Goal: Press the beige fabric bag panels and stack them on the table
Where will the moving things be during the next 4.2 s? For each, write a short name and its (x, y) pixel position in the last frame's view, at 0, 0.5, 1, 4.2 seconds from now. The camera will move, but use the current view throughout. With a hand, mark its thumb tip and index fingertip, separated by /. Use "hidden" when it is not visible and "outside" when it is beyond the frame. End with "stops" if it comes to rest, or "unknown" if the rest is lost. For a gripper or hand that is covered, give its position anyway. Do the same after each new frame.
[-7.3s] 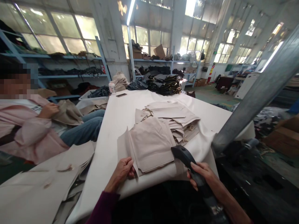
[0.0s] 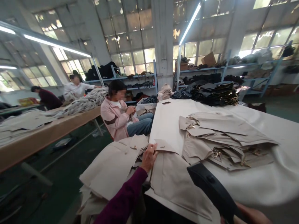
black handheld pressing tool: hidden (183, 180) (176, 179) (172, 163)
beige fabric bag panel: (175, 180) (174, 182) (184, 183) (162, 156)
left hand: (157, 152)/(159, 149) (155, 146)/(152, 154) (153, 151)/(151, 161) (150, 151)/(152, 138)

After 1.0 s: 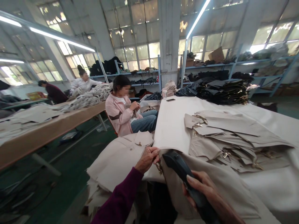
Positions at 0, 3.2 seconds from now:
black handheld pressing tool: (188, 179) (185, 163)
beige fabric bag panel: (194, 184) (171, 155)
left hand: (161, 149)/(159, 159) (158, 149)/(161, 135)
right hand: (186, 175)/(184, 191) (188, 163)/(183, 175)

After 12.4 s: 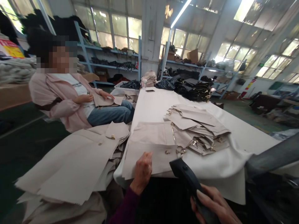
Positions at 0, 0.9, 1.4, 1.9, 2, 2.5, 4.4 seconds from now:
black handheld pressing tool: (192, 185) (183, 165) (175, 162) (178, 164) (178, 165) (194, 161) (198, 180)
left hand: (149, 158)/(154, 154) (148, 158)/(153, 155) (149, 156)/(153, 154) (148, 157)/(153, 154) (149, 156)/(153, 154) (150, 156)/(153, 153) (167, 167)/(169, 159)
right hand: (193, 186)/(190, 202) (183, 163)/(182, 178) (172, 154)/(171, 167) (178, 161)/(178, 176) (178, 163)/(177, 178) (193, 160)/(190, 172) (202, 184)/(200, 202)

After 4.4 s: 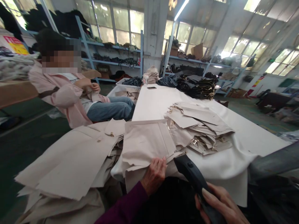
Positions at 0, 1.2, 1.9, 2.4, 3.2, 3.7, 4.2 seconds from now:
black handheld pressing tool: (196, 182) (182, 151) (165, 134) (163, 135) (220, 192) (221, 206) (177, 194)
beige fabric bag panel: (147, 146) (145, 146) (142, 147) (143, 148) (148, 149) (154, 170) (152, 179)
left hand: (165, 166)/(168, 158) (162, 166)/(165, 160) (164, 162)/(163, 160) (163, 163)/(164, 160) (161, 168)/(168, 159) (161, 154)/(160, 158) (154, 170)/(159, 174)
right hand: (201, 186)/(198, 204) (177, 139)/(176, 152) (159, 121)/(160, 132) (158, 121)/(158, 129) (222, 191)/(216, 209) (225, 213)/outside (175, 186)/(168, 199)

